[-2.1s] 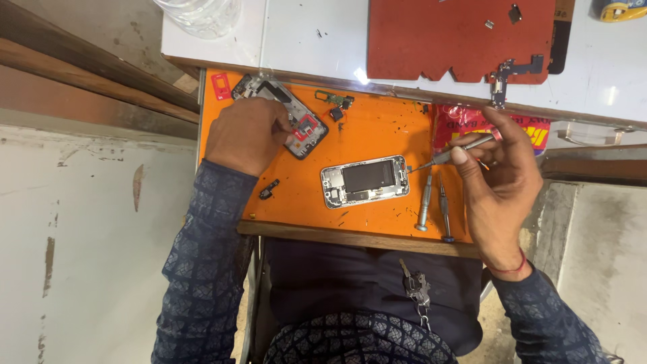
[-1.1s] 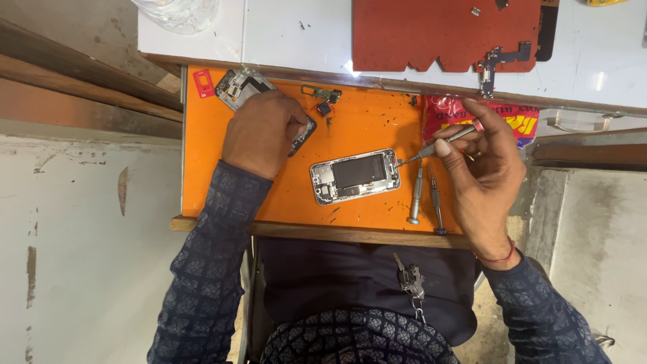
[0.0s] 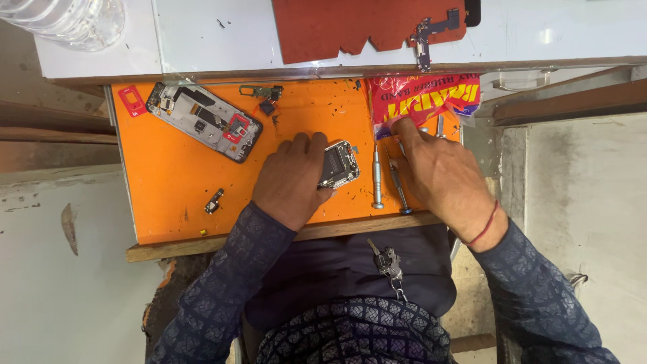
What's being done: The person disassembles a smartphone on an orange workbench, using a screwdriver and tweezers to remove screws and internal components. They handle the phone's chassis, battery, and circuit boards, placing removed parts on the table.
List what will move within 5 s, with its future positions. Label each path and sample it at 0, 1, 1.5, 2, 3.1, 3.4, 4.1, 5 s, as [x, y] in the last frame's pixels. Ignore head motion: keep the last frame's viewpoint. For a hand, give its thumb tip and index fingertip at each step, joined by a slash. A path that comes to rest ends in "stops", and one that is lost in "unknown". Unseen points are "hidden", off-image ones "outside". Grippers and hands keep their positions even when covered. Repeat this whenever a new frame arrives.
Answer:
opened white smartphone chassis with battery: [334, 167] [316, 149] [344, 163] [355, 171] [365, 176] stops
silver precision screwdriver with reddish cap: [402, 150] [409, 171] stops
long metal tweezers: hidden [427, 178] [472, 116] [500, 126] [486, 113] [493, 118] [476, 141] [483, 113]
left hand: [330, 192]/[321, 151] [326, 125]/[322, 105] [355, 142]/[350, 120] [369, 153]/[364, 132] [379, 157]/[373, 139] [376, 157]/[370, 139] [378, 159]/[372, 136] [380, 162]/[371, 143]
right hand: [393, 161]/[397, 127] [419, 157]/[433, 150] [479, 100]/[469, 98] [458, 127]/[489, 112] [448, 118]/[472, 112] [451, 121]/[480, 114] [439, 138]/[463, 130] [442, 123]/[468, 116]

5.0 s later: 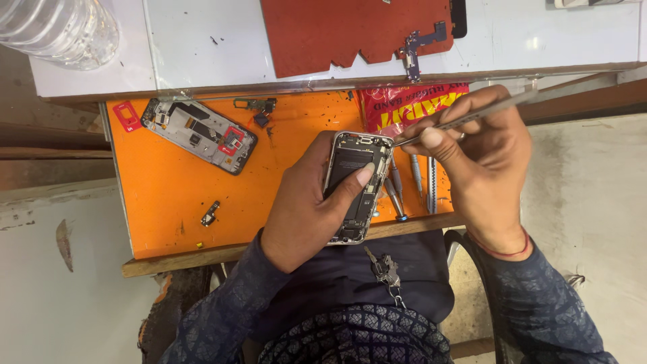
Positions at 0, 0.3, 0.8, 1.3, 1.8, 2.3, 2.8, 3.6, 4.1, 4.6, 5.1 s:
opened white smartphone chassis with battery: [357, 187] [358, 188] [358, 186] [357, 187] [359, 186] [358, 186] [351, 181] [347, 175] [350, 176] [358, 186] [360, 189]
long metal tweezers: [465, 119] [458, 114] [460, 114] [459, 114] [452, 113] [455, 114] [466, 121] [471, 124] [471, 123] [483, 114] [477, 113]
left hand: [368, 170]/[360, 152] [369, 172]/[361, 153] [370, 171]/[361, 152] [369, 171]/[361, 154] [362, 170]/[358, 150] [364, 168]/[356, 147] [358, 163]/[356, 145] [352, 157]/[352, 136] [353, 158]/[355, 141] [362, 166]/[368, 148] [364, 170]/[368, 137]
right hand: [427, 130]/[451, 123] [431, 125]/[446, 112] [432, 125]/[446, 112] [433, 124]/[446, 109] [431, 124]/[440, 109] [429, 122]/[443, 108] [437, 125]/[457, 119] [429, 138]/[448, 132] [429, 135]/[449, 126] [456, 125]/[474, 105] [447, 130]/[469, 101]

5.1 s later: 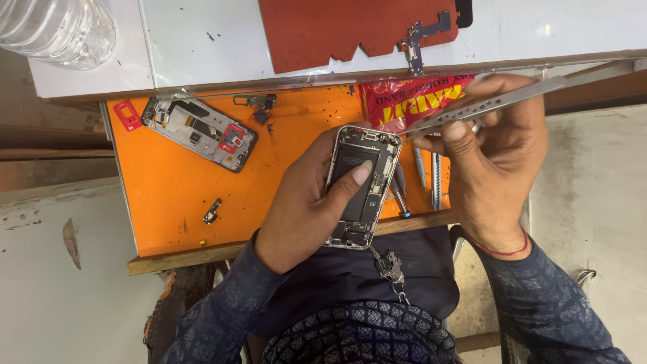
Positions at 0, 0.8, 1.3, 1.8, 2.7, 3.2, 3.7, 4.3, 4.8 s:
opened white smartphone chassis with battery: [361, 187] [363, 190] [363, 188] [366, 190] [367, 191] [365, 198] [365, 194] [358, 207] [357, 205]
long metal tweezers: [481, 109] [476, 123] [468, 129] [470, 117] [470, 117] [481, 116] [482, 137] [448, 162] [450, 161]
left hand: [365, 169]/[369, 135] [369, 173]/[365, 121] [366, 177]/[366, 122] [370, 179]/[375, 122] [371, 180]/[375, 124] [374, 177]/[371, 125] [373, 177]/[370, 129] [375, 168]/[362, 155] [374, 171]/[366, 148]
right hand: [450, 126]/[473, 96] [441, 126]/[464, 105] [433, 132]/[457, 113] [433, 130]/[450, 117] [434, 129]/[451, 111] [445, 122]/[467, 104] [450, 138]/[472, 122] [419, 157]/[438, 140] [416, 156]/[438, 142]

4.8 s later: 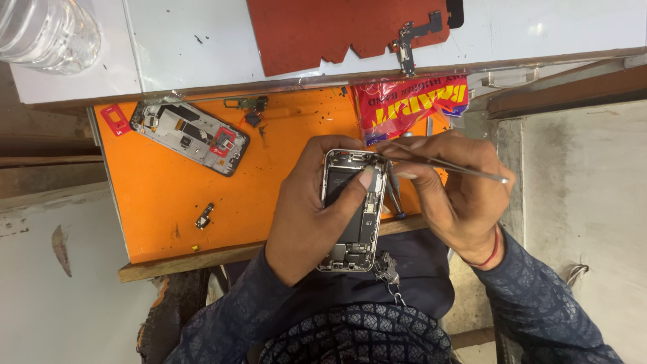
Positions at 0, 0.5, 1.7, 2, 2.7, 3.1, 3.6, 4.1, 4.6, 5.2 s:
long metal tweezers: [443, 165] [429, 176] [458, 124] [455, 134] [464, 131] [471, 139] [472, 146] [471, 143] [469, 138] [461, 167]
right hand: [409, 161]/[431, 146] [402, 161]/[416, 151] [431, 131]/[444, 122] [432, 136]/[445, 128] [435, 135]/[443, 128] [444, 142]/[455, 124] [445, 150]/[456, 131] [433, 147]/[452, 134] [430, 146]/[451, 133] [424, 163]/[449, 139]

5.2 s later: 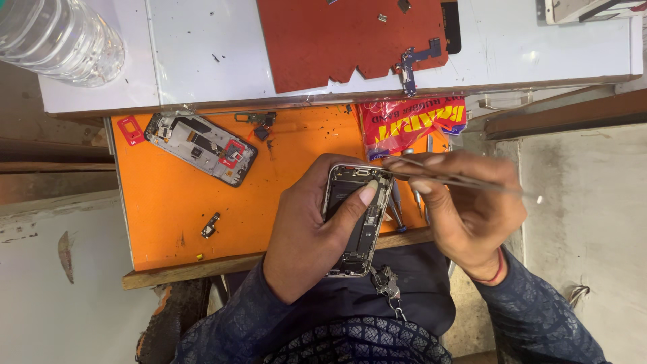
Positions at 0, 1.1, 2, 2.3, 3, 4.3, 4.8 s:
long metal tweezers: [460, 182] [459, 151] [454, 156] [453, 151] [451, 159] [450, 170] [451, 181]
right hand: [425, 178]/[449, 155] [419, 164]/[435, 149] [416, 169]/[428, 149] [416, 166]/[428, 142] [416, 171]/[429, 155] [421, 175]/[433, 157] [419, 178]/[431, 160]

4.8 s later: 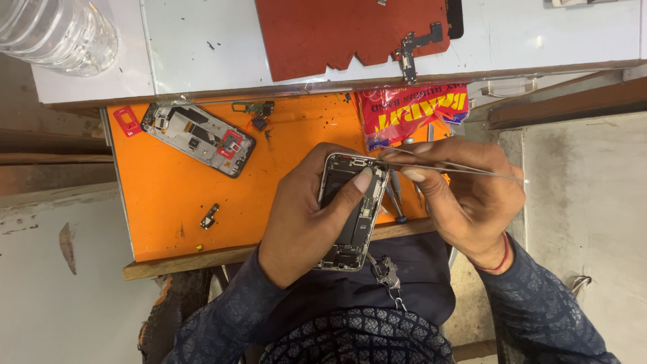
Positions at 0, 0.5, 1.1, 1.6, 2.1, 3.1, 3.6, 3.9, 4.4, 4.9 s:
long metal tweezers: [452, 169] [450, 151] [444, 181] [457, 128] [458, 126] [460, 143] [426, 211] [413, 207] [408, 208] [406, 209]
left hand: [366, 176]/[362, 173] [366, 179]/[358, 170] [367, 180]/[357, 168] [370, 184]/[362, 171] [368, 184]/[363, 169] [367, 179]/[365, 165] [356, 171]/[354, 152] [356, 171]/[352, 153] stops
right hand: [419, 166]/[432, 147] [417, 158]/[432, 138] [415, 168]/[422, 154] [417, 151]/[429, 127] [420, 148]/[428, 121] [435, 148]/[461, 127] [407, 200]/[411, 184] [398, 196]/[398, 182] [396, 204]/[391, 188] [393, 202]/[387, 189]

